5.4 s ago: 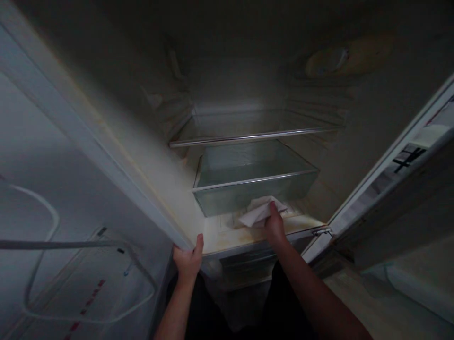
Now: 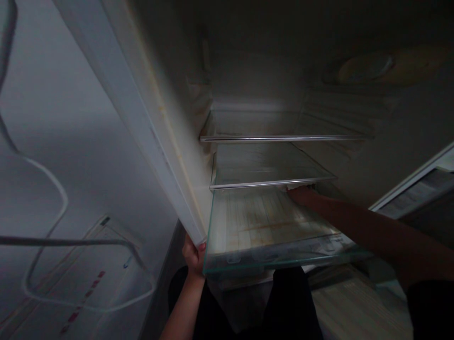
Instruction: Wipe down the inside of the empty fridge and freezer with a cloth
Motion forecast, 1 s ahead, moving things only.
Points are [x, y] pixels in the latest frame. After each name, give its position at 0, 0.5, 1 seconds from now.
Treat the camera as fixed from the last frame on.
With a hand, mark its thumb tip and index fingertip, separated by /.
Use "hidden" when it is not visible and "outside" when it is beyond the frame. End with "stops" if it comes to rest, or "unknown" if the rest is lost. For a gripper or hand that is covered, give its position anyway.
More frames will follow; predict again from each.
white cloth: [288, 189] [275, 189] [232, 208]
right hand: [293, 192]/[290, 191] [280, 197]/[274, 192] [228, 213]/[222, 199]

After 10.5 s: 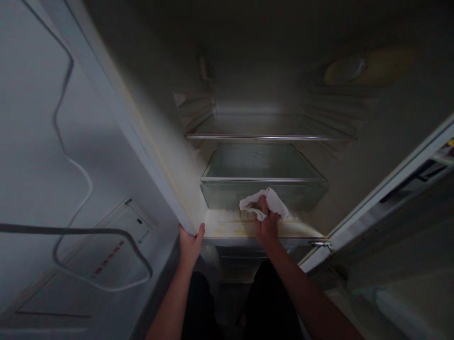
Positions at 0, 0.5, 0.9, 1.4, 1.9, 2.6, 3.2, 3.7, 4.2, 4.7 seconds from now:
white cloth: [264, 203] [258, 206] [259, 206] [258, 207] [258, 207] [259, 207] [259, 207] [259, 208] [259, 207] [246, 217]
left hand: [203, 223]/[191, 217] [204, 225]/[191, 219] [204, 224]/[191, 217] [204, 224]/[191, 217] [204, 224]/[192, 217] [204, 224]/[191, 216] [204, 224]/[190, 215] [205, 224]/[190, 215] [204, 227]/[193, 218] [228, 260]/[225, 241]
right hand: [257, 213]/[261, 199] [251, 220]/[251, 219] [251, 217]/[250, 212] [251, 218]/[249, 214] [251, 219]/[252, 217] [252, 219]/[250, 214] [251, 218]/[251, 215] [251, 218]/[250, 215] [251, 217]/[250, 214] [264, 228]/[252, 222]

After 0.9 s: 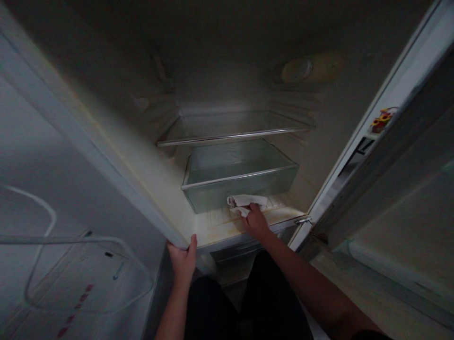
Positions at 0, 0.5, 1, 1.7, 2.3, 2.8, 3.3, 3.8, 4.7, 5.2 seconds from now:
white cloth: [246, 203] [246, 204] [246, 204] [246, 203] [246, 203] [246, 204] [246, 204] [237, 216] [260, 266] [252, 311]
left hand: [195, 235]/[177, 232] [194, 235]/[178, 232] [195, 235]/[179, 232] [195, 235]/[177, 231] [195, 235]/[176, 230] [195, 235]/[177, 231] [196, 238]/[180, 233] [228, 263]/[222, 245] [248, 274]/[257, 274] [257, 301]/[267, 289]
right hand: [241, 215]/[239, 210] [241, 216]/[238, 212] [242, 217]/[241, 215] [242, 216]/[239, 213] [242, 216]/[241, 213] [241, 216]/[240, 214] [241, 215]/[239, 212] [256, 222]/[242, 219] [250, 274]/[244, 269] unknown

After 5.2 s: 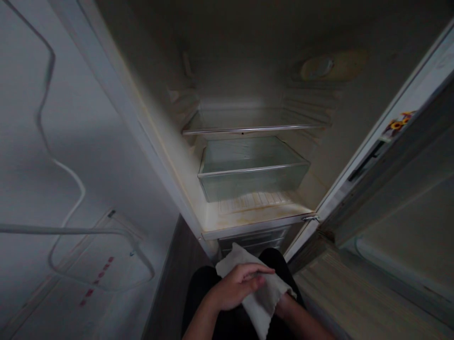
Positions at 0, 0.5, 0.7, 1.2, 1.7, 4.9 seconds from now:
white cloth: [257, 288] [240, 212] [220, 208] [265, 202] [268, 200] outside
left hand: [262, 279]/[271, 273] [205, 211]/[182, 202] [201, 207]/[186, 205] unknown

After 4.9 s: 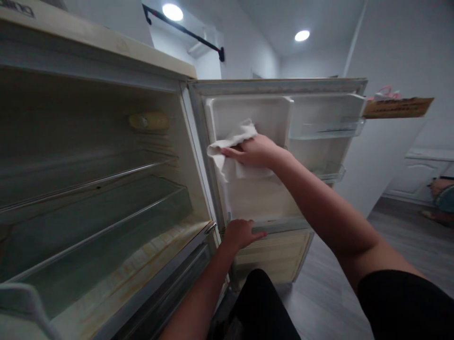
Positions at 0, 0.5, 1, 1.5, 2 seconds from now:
white cloth: [236, 151] [250, 156] [245, 159] [224, 161] hidden
right hand: [222, 152]/[230, 149] [234, 164]/[250, 166] [231, 173]/[242, 165] [215, 170]/[232, 168] unknown

